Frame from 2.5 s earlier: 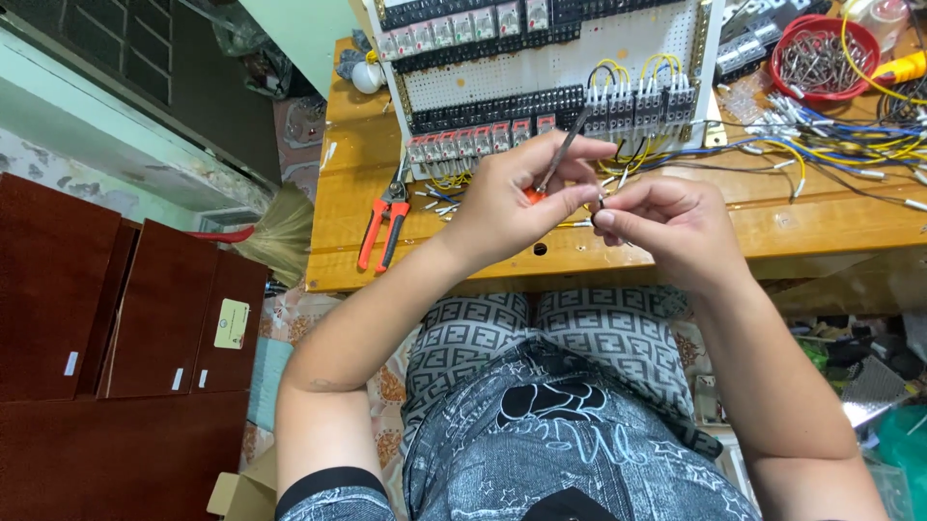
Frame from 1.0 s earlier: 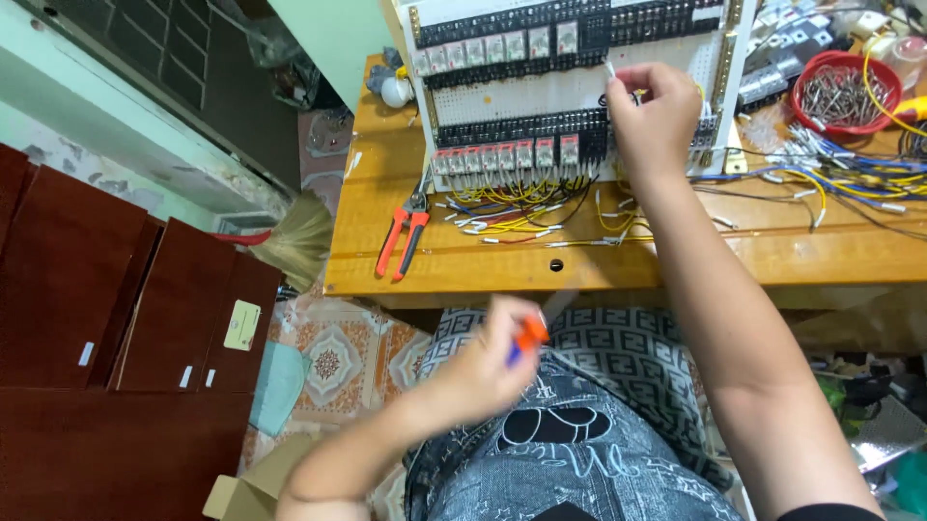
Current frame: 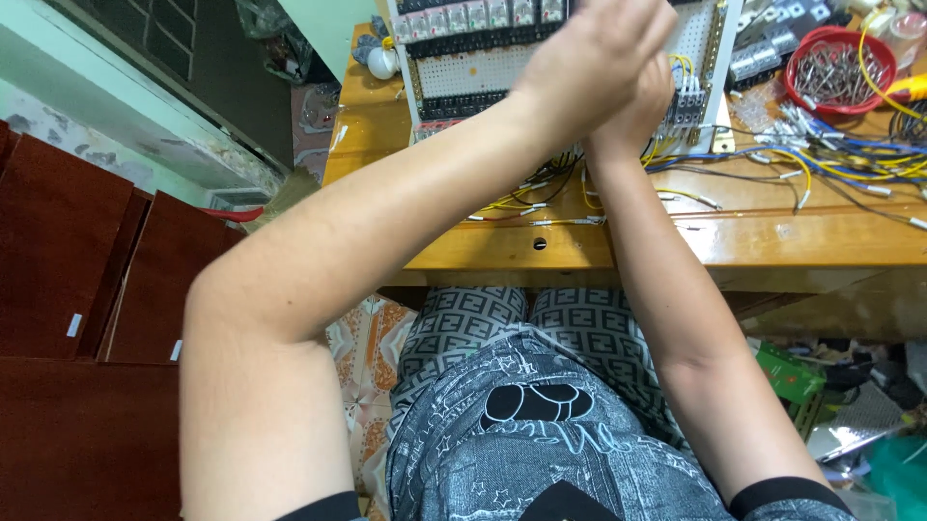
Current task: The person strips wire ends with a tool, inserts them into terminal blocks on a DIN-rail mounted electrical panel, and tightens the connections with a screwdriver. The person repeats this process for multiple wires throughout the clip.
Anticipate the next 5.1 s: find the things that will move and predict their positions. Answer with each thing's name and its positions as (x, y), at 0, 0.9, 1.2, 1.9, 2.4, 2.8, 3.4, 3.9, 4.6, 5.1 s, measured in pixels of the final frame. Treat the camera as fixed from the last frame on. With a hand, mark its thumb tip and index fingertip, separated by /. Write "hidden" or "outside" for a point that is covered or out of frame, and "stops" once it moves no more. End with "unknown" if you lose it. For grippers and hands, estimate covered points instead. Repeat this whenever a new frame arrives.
orange and purple screwdriver: hidden hidden hidden (610, 14) (546, 32) (573, 28) (586, 24) (555, 32) (573, 31) (584, 30)
short black wire with white ferrules: hidden hidden hidden hidden hidden (672, 29) (625, 42) (590, 53) hidden hidden
left hand: (633, 45)/(645, 18) (618, 19)/(623, 34) unknown
right hand: (616, 50)/(615, 59) (611, 64)/(610, 72) (603, 66)/(607, 80) (797, 42)/(791, 51) (694, 53)/(695, 63) (675, 25)/(669, 40) (638, 44)/(637, 56) (588, 49)/(591, 62) (603, 62)/(600, 72) (595, 61)/(603, 77)

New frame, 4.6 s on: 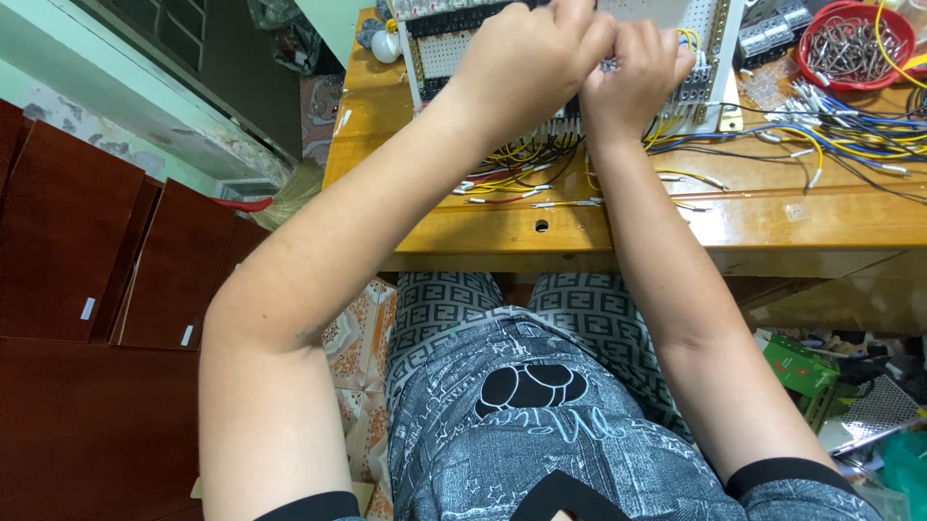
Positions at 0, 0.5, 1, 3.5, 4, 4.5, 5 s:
left hand: (567, 37)/(576, 41) (572, 47)/outside (570, 32)/outside unknown
right hand: (609, 42)/(606, 53) (601, 42)/(609, 58) (600, 25)/(601, 42) (600, 28)/(589, 43) (601, 23)/(601, 40) (602, 12)/(603, 29) (608, 10)/(602, 30)

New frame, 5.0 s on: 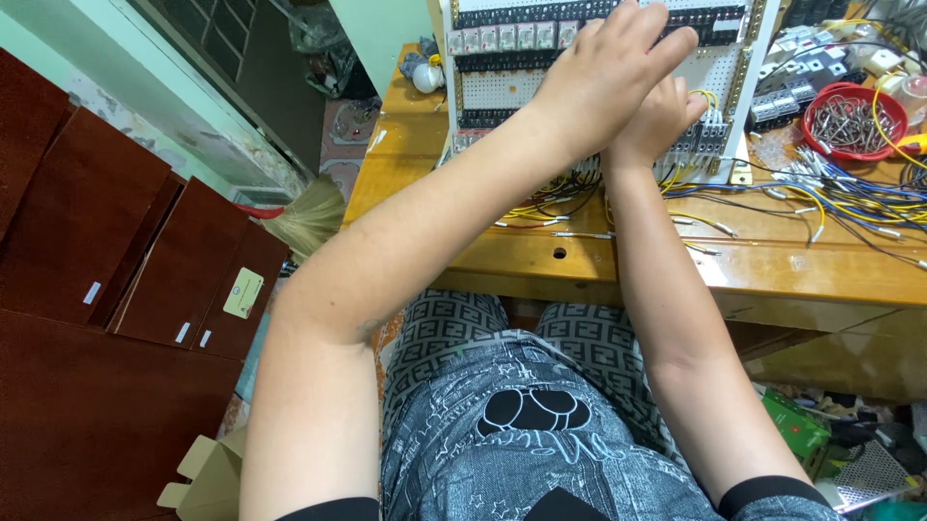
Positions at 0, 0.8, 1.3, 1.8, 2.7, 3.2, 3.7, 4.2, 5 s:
orange and purple screwdriver: hidden hidden (529, 225) (513, 244) (535, 264) (545, 265) stops
short black wire with white ferrules: hidden hidden (619, 100) (621, 96) (636, 93) (635, 92) (638, 85) (638, 84) (649, 76)
left hand: (664, 88)/(678, 43) (632, 88)/(651, 58) (505, 233)/(504, 224) (490, 252)/(489, 243) (512, 269)/(513, 260) (521, 271)/(522, 263) stops
right hand: (638, 71)/(631, 88) (651, 81)/(649, 95) (603, 104)/(630, 100) (636, 85)/(646, 88) (642, 88)/(637, 84) (622, 91)/(653, 98) (629, 89)/(651, 86) (635, 93)/(634, 88) (652, 79)/(648, 90)

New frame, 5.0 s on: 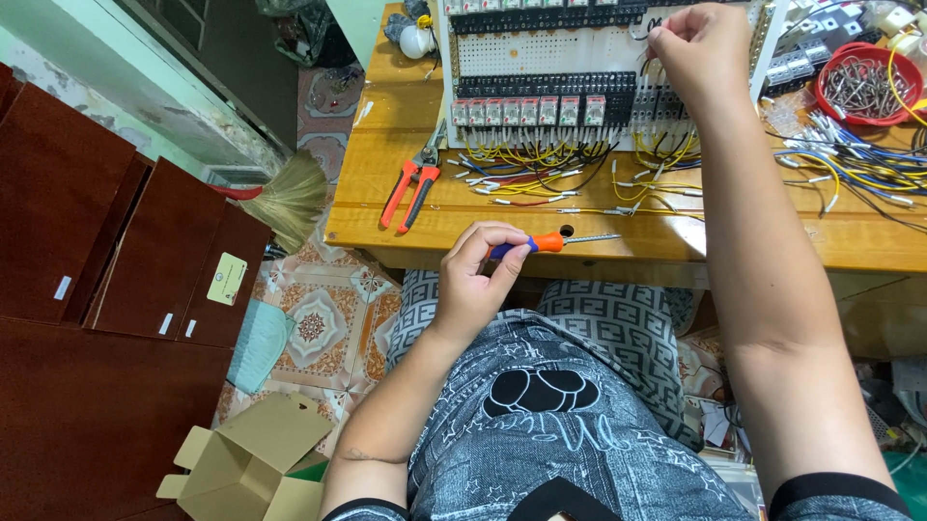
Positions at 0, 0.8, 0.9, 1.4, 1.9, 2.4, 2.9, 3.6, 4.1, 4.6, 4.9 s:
orange and purple screwdriver: (547, 242) (626, 63) (633, 65) (642, 94) (632, 87) (636, 92) hidden hidden hidden hidden (640, 79)
short black wire with white ferrules: (652, 29) (640, 35) (640, 36) (632, 38) (631, 38) (629, 38) hidden hidden hidden (621, 40) (625, 35)
left hand: (525, 249)/(523, 241) (632, 78)/(648, 41) (637, 78)/(654, 43) (644, 110)/(648, 126) (652, 119)/(644, 91) (609, 138)/(658, 100) (636, 111)/(672, 67) (617, 104)/(633, 107) (619, 90)/(671, 29) (648, 85)/(654, 59) (647, 92)/(656, 57)
right hand: (655, 32)/(650, 45) (642, 43)/(641, 47) (637, 46)/(641, 50) (632, 44)/(641, 48) (627, 45)/(637, 49) (626, 47)/(636, 52) (628, 45)/(640, 54) (624, 42)/(643, 59) (641, 48)/(654, 61) (628, 50)/(634, 49) (627, 44)/(635, 47)

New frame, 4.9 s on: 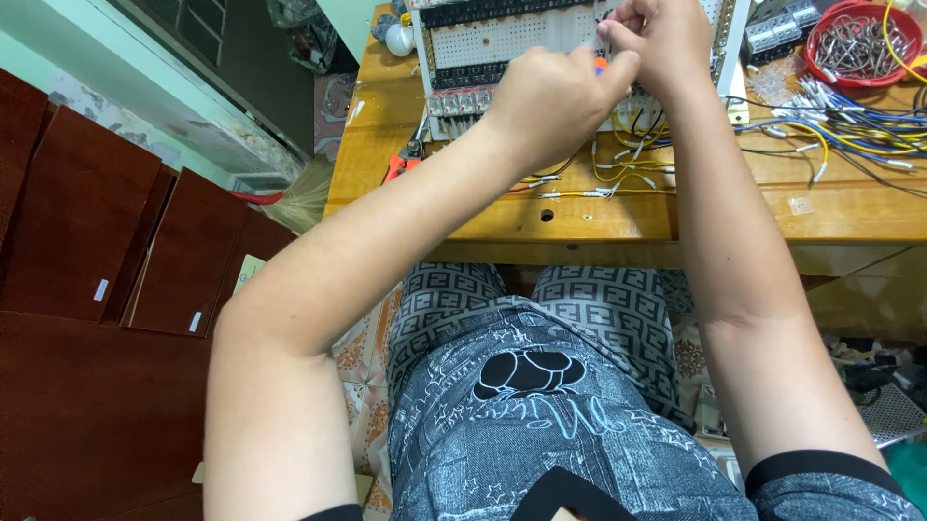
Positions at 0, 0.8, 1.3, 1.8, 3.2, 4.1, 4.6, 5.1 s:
orange and purple screwdriver: (600, 65) (600, 69) (600, 72) (617, 88) (555, 112) (556, 93) (576, 68) (599, 67)
left hand: (609, 78)/(613, 42) (633, 109)/(595, 49) (625, 101)/(589, 51) (600, 129)/(619, 95) (539, 142)/(536, 118) (545, 122)/(540, 99) (575, 92)/(572, 68) (608, 106)/(634, 69)

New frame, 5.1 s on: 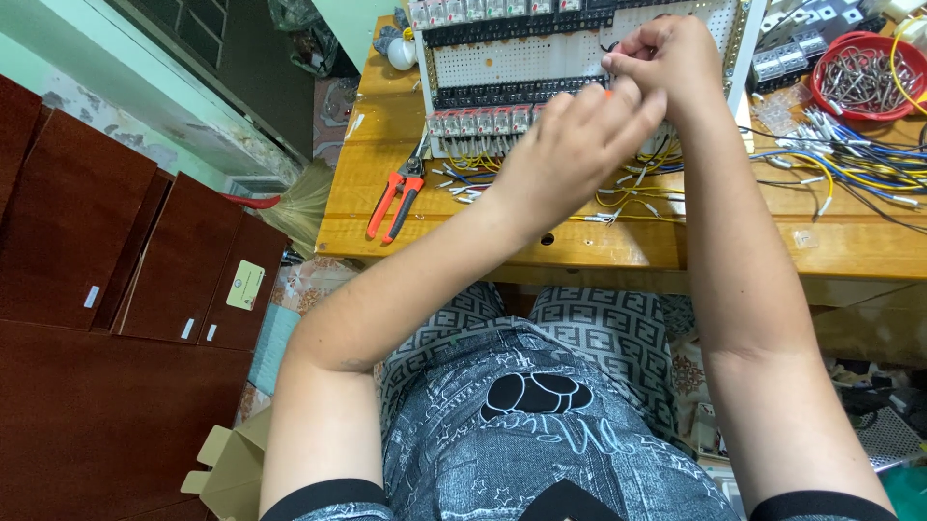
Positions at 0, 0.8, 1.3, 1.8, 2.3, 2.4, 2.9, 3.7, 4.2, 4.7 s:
orange and purple screwdriver: (610, 95) (614, 69) (616, 52) (557, 103) (490, 162) (480, 196) (410, 316) (451, 265) (461, 328) hidden
short yellow wire with white ferrules: hidden hidden hidden hidden hidden hidden hidden hidden (555, 200) (555, 256)
left hand: (618, 135)/(647, 100) (629, 108)/(642, 70) (643, 104)/(651, 41) (609, 98)/(631, 77) (474, 182)/(470, 165) (461, 215)/(458, 199) (377, 302)/(378, 287) (470, 258)/(454, 221) (442, 307)/(444, 296) (480, 361)/(505, 347)
right hand: (609, 64)/(620, 62) (625, 54)/(628, 63) (632, 50)/(632, 72) (623, 65)/(622, 67) (616, 45)/(624, 53) (618, 45)/(629, 56) (626, 61)/(642, 54) (537, 189)/(545, 185) (592, 213)/(592, 206) (575, 276)/(572, 260)

